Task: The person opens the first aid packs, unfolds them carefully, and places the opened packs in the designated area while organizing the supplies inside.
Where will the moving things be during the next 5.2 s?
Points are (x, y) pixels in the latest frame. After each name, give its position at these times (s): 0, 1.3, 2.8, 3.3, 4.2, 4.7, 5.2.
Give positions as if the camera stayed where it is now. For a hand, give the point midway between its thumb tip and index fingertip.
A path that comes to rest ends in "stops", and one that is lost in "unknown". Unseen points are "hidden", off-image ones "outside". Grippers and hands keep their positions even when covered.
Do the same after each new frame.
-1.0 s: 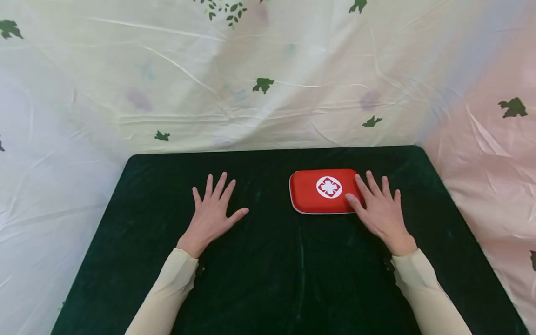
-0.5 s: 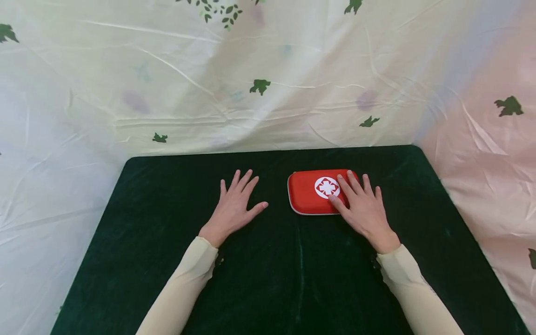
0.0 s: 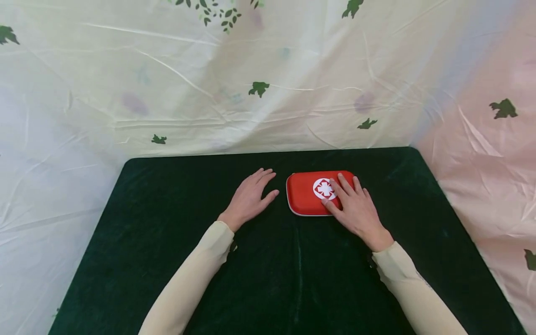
left hand: (278, 183) (297, 172) (290, 175) (287, 176) (284, 181) (283, 184) (282, 189)

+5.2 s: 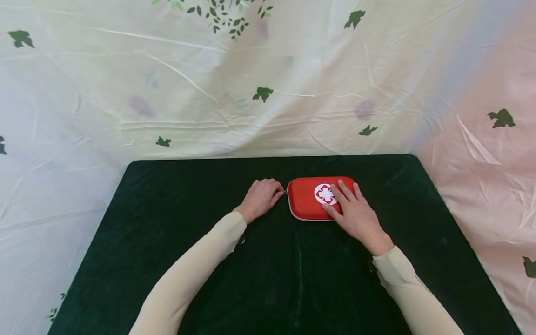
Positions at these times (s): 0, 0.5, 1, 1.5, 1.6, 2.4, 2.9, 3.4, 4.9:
red zippered first aid case: (322, 199) (323, 199) (323, 199) (323, 199) (323, 199) (324, 199) (324, 199) (323, 202) (306, 211)
left hand: (284, 193) (284, 198) (285, 205) (287, 211) (287, 212) (292, 221) (294, 223) (286, 214) (280, 181)

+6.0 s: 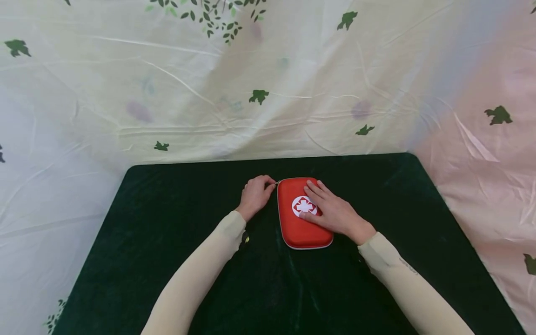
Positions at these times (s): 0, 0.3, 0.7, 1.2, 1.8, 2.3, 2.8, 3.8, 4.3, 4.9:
left hand: (276, 183) (274, 187) (273, 195) (273, 201) (274, 205) (274, 210) (274, 215) (275, 225) (276, 234) (278, 240)

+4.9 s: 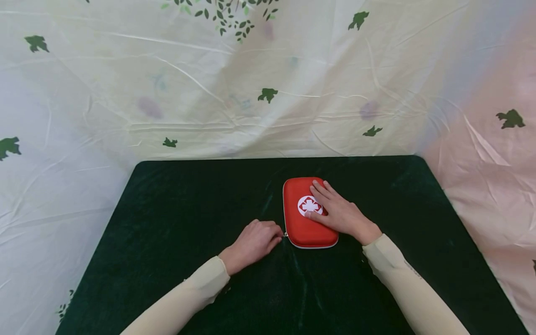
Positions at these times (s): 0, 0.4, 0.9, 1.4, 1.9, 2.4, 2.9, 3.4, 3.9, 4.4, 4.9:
left hand: (284, 239) (285, 243) (286, 243) (279, 229) (270, 205) (273, 192) (274, 192) (270, 192) (266, 194) (266, 197) (263, 202)

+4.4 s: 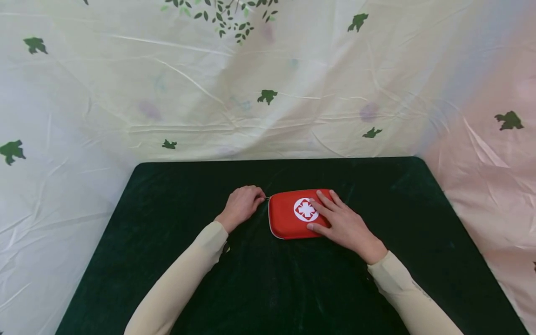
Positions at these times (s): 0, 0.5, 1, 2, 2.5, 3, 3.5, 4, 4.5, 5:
left hand: (265, 198) (263, 203) (263, 210) (265, 226) (267, 235) (272, 243) (282, 247) (281, 246) (279, 220) (287, 203)

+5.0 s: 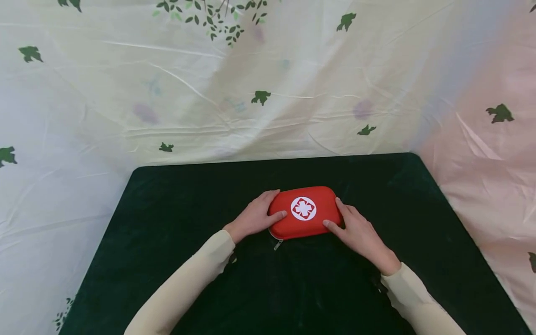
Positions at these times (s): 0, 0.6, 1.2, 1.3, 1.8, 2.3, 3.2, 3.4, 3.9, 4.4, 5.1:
red zippered first aid case: (304, 212) (291, 213) (279, 215) (278, 215) (276, 215) (277, 215) (279, 213) (280, 212) (282, 210) (285, 211) (294, 212)
left hand: (284, 201) (265, 216) (258, 230) (258, 231) (257, 235) (255, 216) (258, 201) (261, 198) (274, 192) (277, 196) (263, 209)
right hand: (331, 209) (318, 194) (293, 184) (291, 184) (283, 182) (286, 184) (291, 202) (291, 206) (286, 213) (299, 211) (326, 207)

